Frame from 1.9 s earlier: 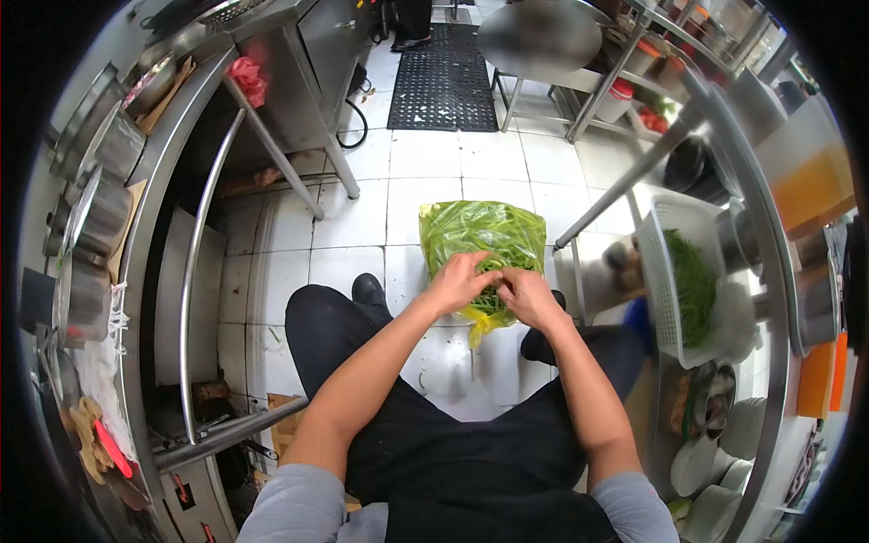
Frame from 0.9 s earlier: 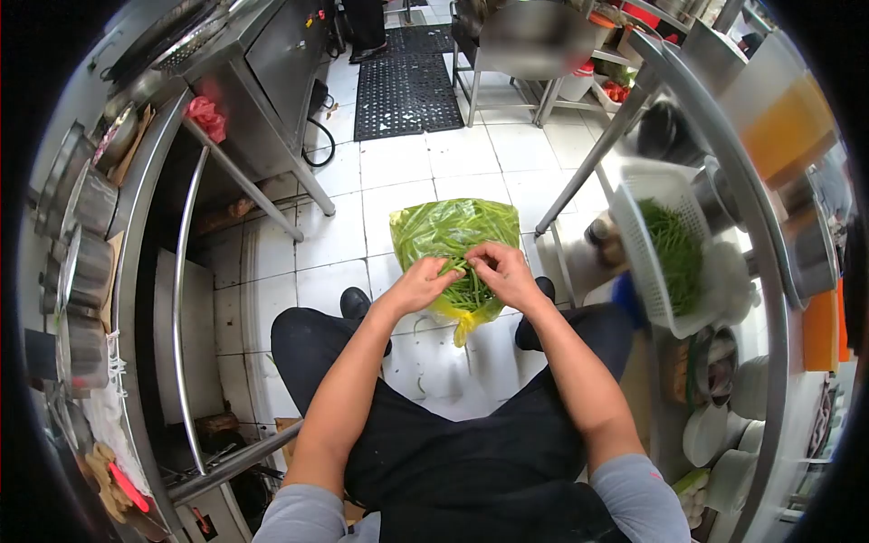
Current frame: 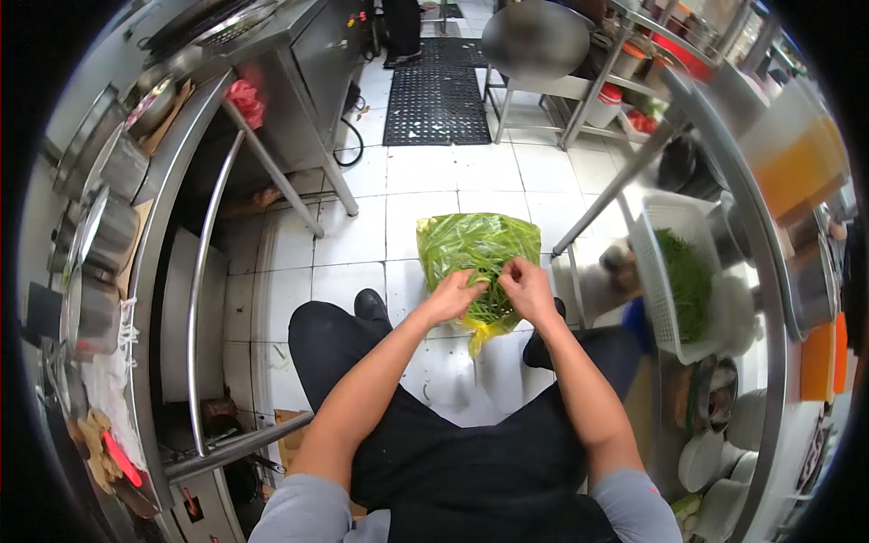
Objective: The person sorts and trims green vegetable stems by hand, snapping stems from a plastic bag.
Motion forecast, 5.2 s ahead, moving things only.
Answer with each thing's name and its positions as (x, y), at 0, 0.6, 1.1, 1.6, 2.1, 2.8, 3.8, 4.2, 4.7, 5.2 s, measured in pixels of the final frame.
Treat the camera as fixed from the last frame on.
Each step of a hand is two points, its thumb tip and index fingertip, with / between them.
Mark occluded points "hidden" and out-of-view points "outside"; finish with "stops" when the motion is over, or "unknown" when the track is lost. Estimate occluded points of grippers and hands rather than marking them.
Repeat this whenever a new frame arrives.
handful of green vegetable stems: (477, 281) (462, 266) (457, 262) (464, 265) (480, 281) (468, 280) (459, 264) (454, 260) (455, 260) (456, 302)
left hand: (486, 287)/(482, 291) (473, 266)/(467, 278) (463, 247)/(463, 260) (468, 254)/(473, 262) (493, 292)/(495, 286) (471, 286)/(466, 284) (461, 241)/(465, 256) (449, 233)/(456, 246) (460, 251)/(458, 252) (447, 317)/(439, 311)
right hand: (503, 275)/(508, 276) (500, 280)/(500, 274) (505, 270)/(501, 277) (486, 282)/(498, 279) (501, 276)/(499, 274) (484, 288)/(487, 283) (492, 280)/(492, 283) (484, 282)/(482, 281) (491, 292)/(489, 292) (492, 304)/(494, 299)

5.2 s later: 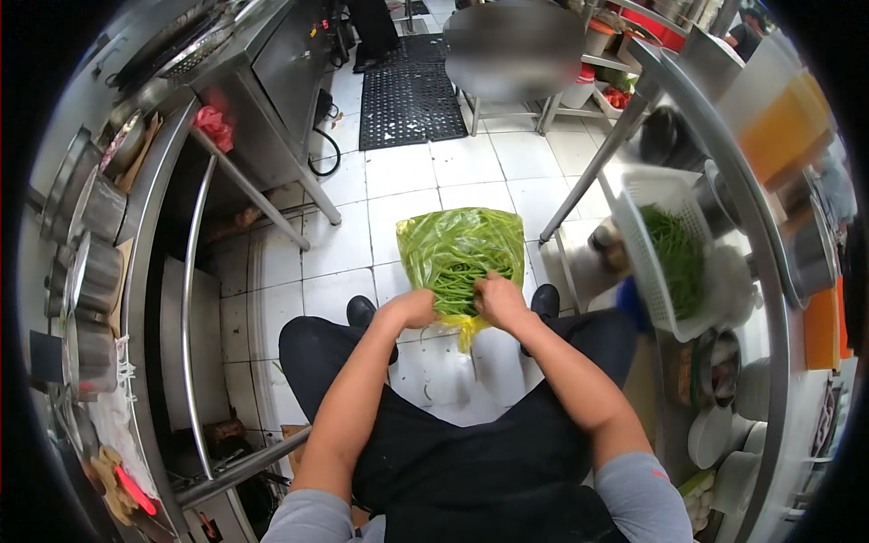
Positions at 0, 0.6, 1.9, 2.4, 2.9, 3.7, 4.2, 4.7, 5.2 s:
handful of green vegetable stems: (443, 301) (447, 271) (439, 271) (450, 281) (452, 282) (441, 267) (440, 267) (453, 290) (441, 316)
left hand: (435, 317)/(427, 312) (459, 278)/(457, 271) (439, 250)/(439, 261) (454, 282)/(444, 279) (454, 293)/(453, 287) (438, 248)/(442, 253) (432, 245)/(436, 251) (459, 301)/(453, 294) (429, 333)/(426, 325)
right hand: (480, 300)/(481, 294) (476, 267)/(470, 259) (460, 291)/(460, 297) (471, 303)/(473, 301) (465, 289)/(467, 284) (454, 283)/(455, 282) (460, 288)/(455, 286) (480, 278)/(477, 271) (454, 320)/(460, 315)

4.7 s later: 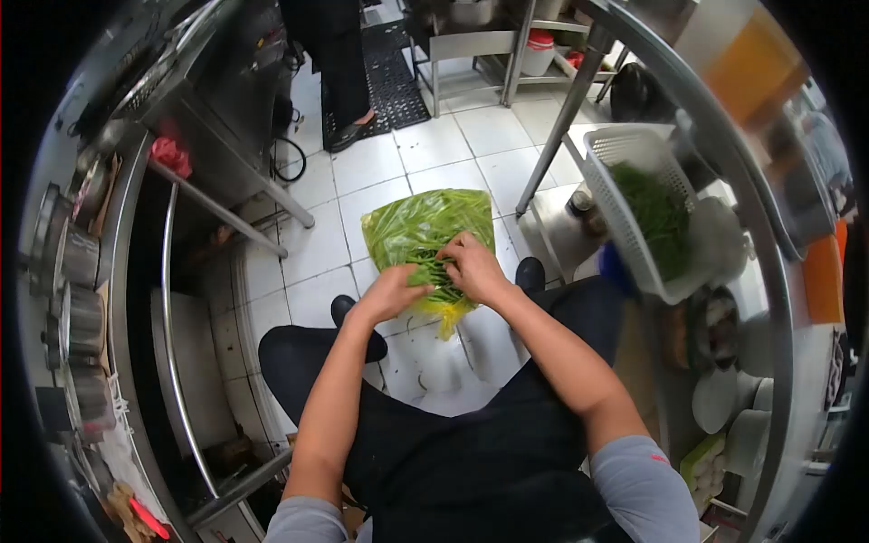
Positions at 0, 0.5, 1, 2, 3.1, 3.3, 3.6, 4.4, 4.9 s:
handful of green vegetable stems: (422, 278) (419, 306) (412, 274) (407, 280) (399, 256) (397, 252) (390, 248) (398, 262) (397, 261)
left hand: (429, 289)/(424, 282) (408, 325)/(405, 317) (420, 281)/(417, 285) (410, 286)/(409, 297) (397, 237)/(398, 248) (401, 239)/(401, 246) (401, 249)/(405, 252) (410, 266)/(405, 272) (403, 246)/(400, 256)
right hand: (448, 262)/(445, 255) (433, 308)/(438, 301) (435, 291)/(439, 284) (433, 284)/(430, 280) (428, 265)/(426, 267) (427, 270)/(427, 274) (445, 263)/(445, 263) (432, 279)/(435, 282) (429, 280)/(428, 286)

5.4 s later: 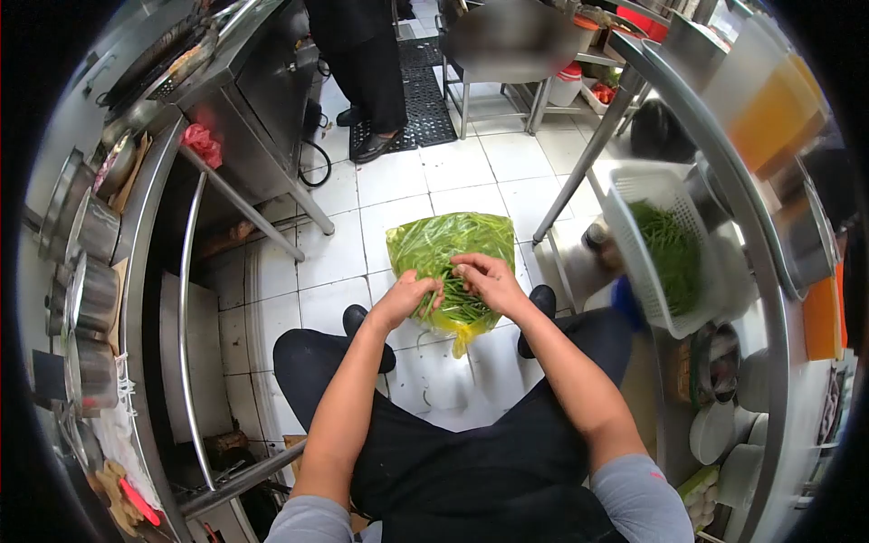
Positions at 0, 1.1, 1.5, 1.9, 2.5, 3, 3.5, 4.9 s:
handful of green vegetable stems: (430, 289) (427, 283) (438, 288) (437, 282) (449, 307) (437, 280) (439, 283) (440, 307)
left hand: (437, 280)/(439, 290) (442, 274)/(437, 281) (451, 281)/(444, 291) (452, 276)/(448, 285) (439, 313)/(432, 305) (454, 283)/(449, 282) (452, 288)/(447, 288) (434, 315)/(429, 310)
right hand: (460, 271)/(454, 264) (472, 282)/(469, 280) (459, 287)/(457, 291) (460, 283)/(461, 289) (466, 310)/(470, 311) (454, 289)/(455, 291) (463, 287)/(463, 282) (451, 300)/(455, 296)

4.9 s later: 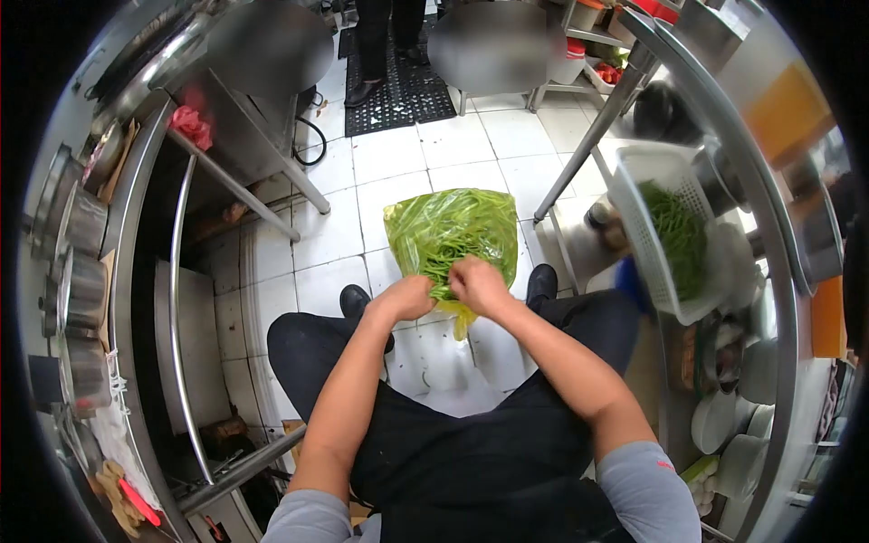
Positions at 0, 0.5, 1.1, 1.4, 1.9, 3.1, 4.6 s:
handful of green vegetable stems: (440, 286) (428, 280) (435, 259) (429, 248) (414, 245) (431, 302) (430, 269)
left hand: (434, 295)/(428, 290) (430, 291)/(426, 294) (435, 270)/(437, 257) (441, 252)/(435, 249) (419, 229)/(425, 234) (418, 318)/(424, 301) (449, 273)/(442, 283)
right hand: (451, 280)/(455, 275) (442, 291)/(441, 285) (453, 262)/(464, 263) (479, 234)/(484, 234) (450, 262)/(444, 270) (447, 303)/(449, 303) (470, 262)/(467, 257)

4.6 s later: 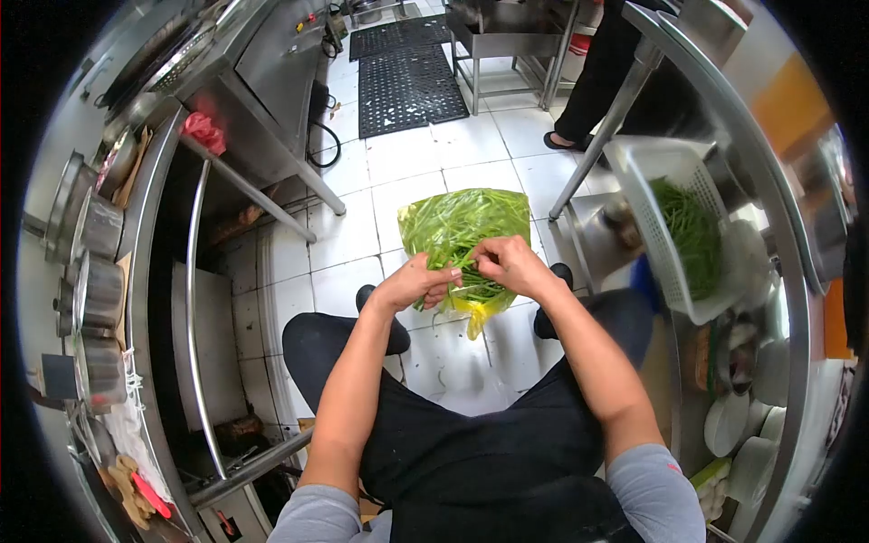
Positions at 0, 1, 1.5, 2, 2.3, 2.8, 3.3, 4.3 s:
handful of green vegetable stems: (443, 269) (433, 258) (428, 255) (446, 266) (454, 308) (447, 287) (452, 266) (431, 266)
left hand: (461, 273)/(455, 283) (445, 243)/(446, 252) (436, 233)/(442, 242) (456, 272)/(451, 265) (444, 330)/(438, 320) (441, 309)/(438, 308) (466, 274)/(458, 276) (437, 244)/(441, 257)
right hand: (482, 262)/(480, 257) (458, 273)/(461, 275) (466, 264)/(461, 259) (490, 238)/(496, 241) (473, 299)/(475, 297) (470, 302)/(470, 297) (474, 262)/(467, 262) (462, 277)/(464, 276)

